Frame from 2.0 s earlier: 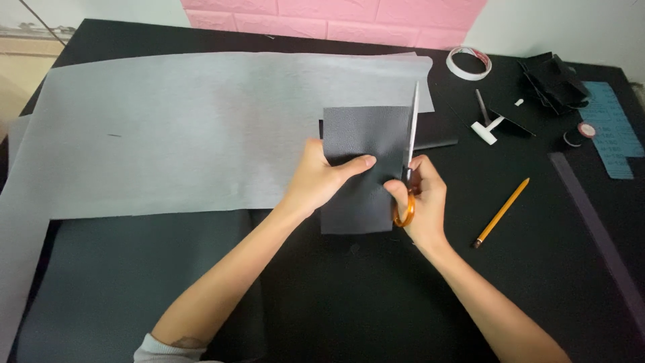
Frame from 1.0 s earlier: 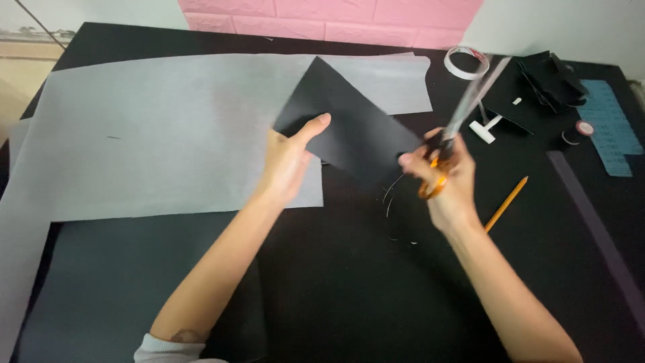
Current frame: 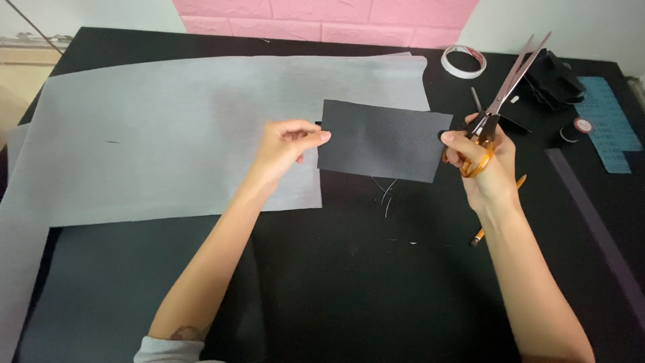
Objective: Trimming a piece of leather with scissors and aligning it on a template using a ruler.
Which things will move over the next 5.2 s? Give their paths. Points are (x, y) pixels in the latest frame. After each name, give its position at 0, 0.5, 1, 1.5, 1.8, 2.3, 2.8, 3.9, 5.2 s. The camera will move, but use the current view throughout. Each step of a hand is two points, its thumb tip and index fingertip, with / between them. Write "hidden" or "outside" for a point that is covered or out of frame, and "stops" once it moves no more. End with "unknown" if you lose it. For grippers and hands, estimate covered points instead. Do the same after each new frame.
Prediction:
small leather rectangle, black with grey back: (383, 140) (383, 141) (381, 142) (367, 121) (367, 124) (377, 133) (273, 164) (266, 162) (266, 162)
orange-handled scissors: (491, 114) (490, 115) (487, 116) (491, 116) (487, 125) (486, 130) (443, 146) stops
thin leather trimmings: (386, 192) (386, 192) (386, 192) (386, 192) (386, 192) (386, 192) (386, 192) (386, 192) (393, 205)
left hand: (328, 135)/(323, 134) (328, 137)/(326, 135) (325, 137)/(323, 136) (306, 104)/(323, 116) (316, 120)/(299, 106) (323, 129)/(315, 116) (251, 133)/(250, 124) (350, 192)/(362, 189) (298, 199)/(307, 196)
right hand: (443, 135)/(465, 120) (444, 139)/(465, 123) (439, 141)/(462, 124) (436, 140)/(458, 119) (426, 146)/(454, 123) (418, 148)/(446, 129) (428, 162)/(437, 133) (409, 154)/(380, 132) (403, 211)/(410, 215)

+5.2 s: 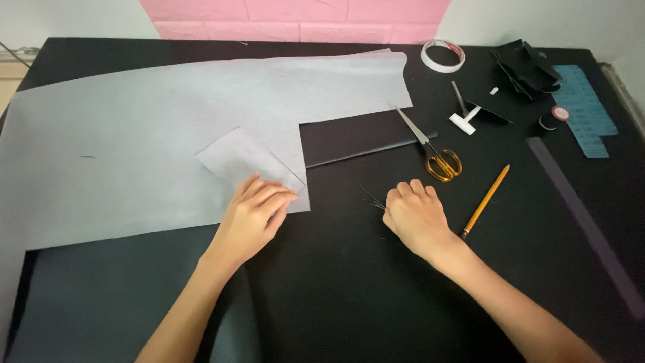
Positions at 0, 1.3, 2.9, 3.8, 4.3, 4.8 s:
small leather rectangle, black with grey back: (250, 165) (250, 165) (250, 165) (324, 136) (365, 141) (357, 136)
thin leather trimmings: (381, 204) (619, 196) stops
left hand: (286, 204)/(295, 200) (257, 194)/(271, 191) (278, 237)/(271, 185) (278, 144)/(282, 141) (309, 149)/(309, 151) (305, 148)/(305, 144)
right hand: (392, 208)/(399, 212) (582, 158)/(584, 163) (581, 166)/(580, 160) (379, 178)/(372, 164) (403, 137)/(402, 125) (406, 148)/(404, 142)

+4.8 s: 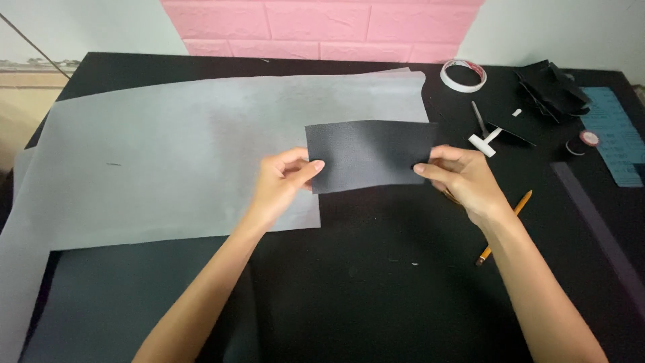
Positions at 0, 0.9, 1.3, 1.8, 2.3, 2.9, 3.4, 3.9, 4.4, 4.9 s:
small leather rectangle, black with grey back: (371, 156) (376, 174) (373, 163) (370, 208) (370, 208) (388, 193) (392, 223) (388, 230) (384, 231) (370, 244)
translucent purple ruler: (603, 246) (603, 246) (603, 246) (603, 246) (603, 246) (603, 246) (603, 246) (603, 246) (608, 248) (561, 204)
left hand: (319, 165)/(320, 161) (303, 166)/(319, 175) (320, 171)/(316, 172) (320, 188)/(318, 175) (332, 227)/(334, 176) (337, 205)/(340, 203) (348, 236)/(354, 218) (365, 270)/(376, 248) (358, 247)/(343, 217) (351, 239)/(329, 261)
right hand: (421, 170)/(419, 164) (419, 173)/(432, 164) (420, 171)/(433, 178) (435, 184)/(441, 194) (403, 224)/(400, 178) (436, 208)/(430, 209) (472, 205)/(455, 186) (594, 231)/(623, 212) (603, 255)/(622, 249) (592, 241)/(608, 196)

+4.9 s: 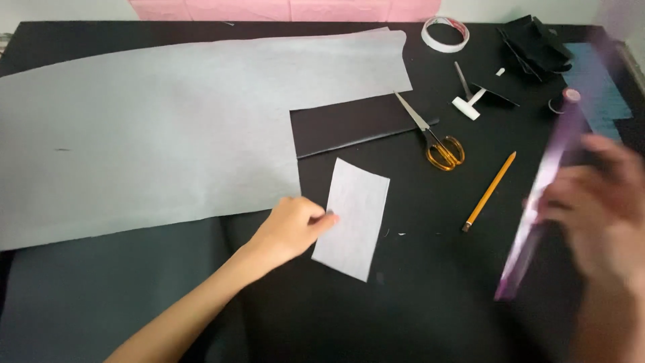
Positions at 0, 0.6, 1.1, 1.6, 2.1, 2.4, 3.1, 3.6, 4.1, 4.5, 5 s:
small leather rectangle, black with grey back: (352, 219) (351, 213) (353, 198) stops
translucent purple ruler: (557, 156) (397, 232) (401, 245) (402, 246) (407, 239) (407, 239) (405, 237) (404, 244) (413, 217) (426, 203) (408, 190)
left hand: (332, 216)/(310, 240) (339, 231)/(322, 218) (360, 236)/(359, 198) (362, 236)/(363, 197) (361, 237)/(372, 201) (361, 237)/(372, 202) (361, 236)/(372, 202) (367, 247)/(371, 204) (368, 254)/(369, 209) (364, 247)/(365, 211) (361, 234)/(361, 214)
right hand: (569, 200)/(585, 154) (399, 224)/(397, 213) (403, 233)/(400, 196) (391, 236)/(386, 193) (396, 239)/(391, 195) (397, 241)/(391, 198) (403, 246)/(402, 183) (397, 243)/(421, 191) (425, 237)/(432, 208) (480, 212)/(474, 202) (418, 184)/(423, 196)

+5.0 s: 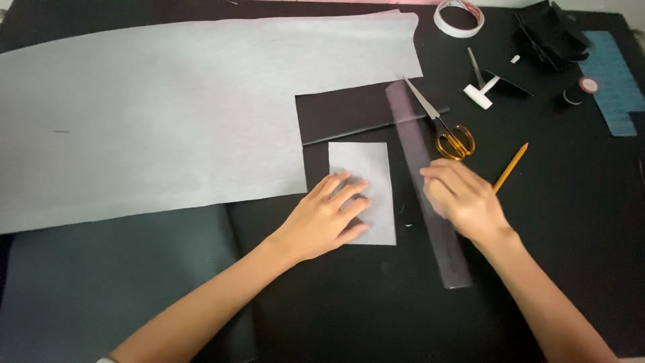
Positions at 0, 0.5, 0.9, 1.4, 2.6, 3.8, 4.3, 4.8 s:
translucent purple ruler: (425, 182) (405, 169) (402, 156) stops
left hand: (366, 225)/(366, 205) (365, 227)/(368, 203) (366, 230)/(377, 196) (367, 240)/(379, 201) (368, 240)/(377, 199) (370, 246)/(389, 228) (366, 245)/(390, 248) (363, 245)/(389, 245)
right hand: (427, 175)/(432, 188) (412, 214)/(406, 188) (408, 213)/(402, 185) (406, 221)/(400, 180) (403, 226)/(400, 181) stops

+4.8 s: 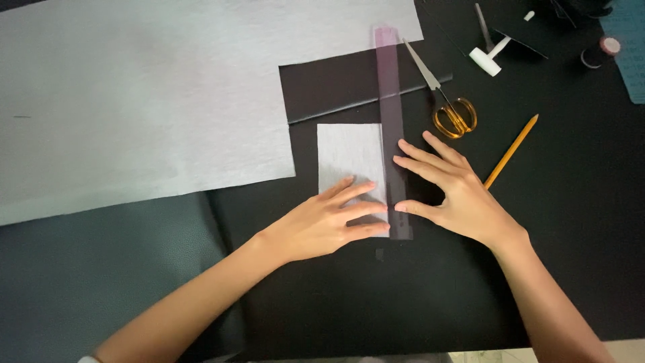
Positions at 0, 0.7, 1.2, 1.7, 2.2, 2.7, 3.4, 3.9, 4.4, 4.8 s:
translucent purple ruler: (393, 131) (400, 155) (412, 195) (394, 171) (390, 159) stops
left hand: (356, 228)/(383, 229) (367, 232)/(383, 203) (338, 108)/(339, 90) (354, 193)/(362, 158) (360, 217)/(372, 178) (370, 218)/(380, 170) (372, 221)/(384, 173) (371, 221)/(384, 174) (370, 222)/(380, 170) (371, 223)/(378, 169)
right hand: (397, 210)/(396, 164) (407, 232)/(402, 178) (411, 251)/(406, 221) (395, 207)/(388, 154) (387, 198)/(389, 145) (383, 205)/(386, 145) (384, 206)/(387, 144) (383, 206)/(387, 144) (383, 205)/(386, 145) (383, 206)/(390, 137)

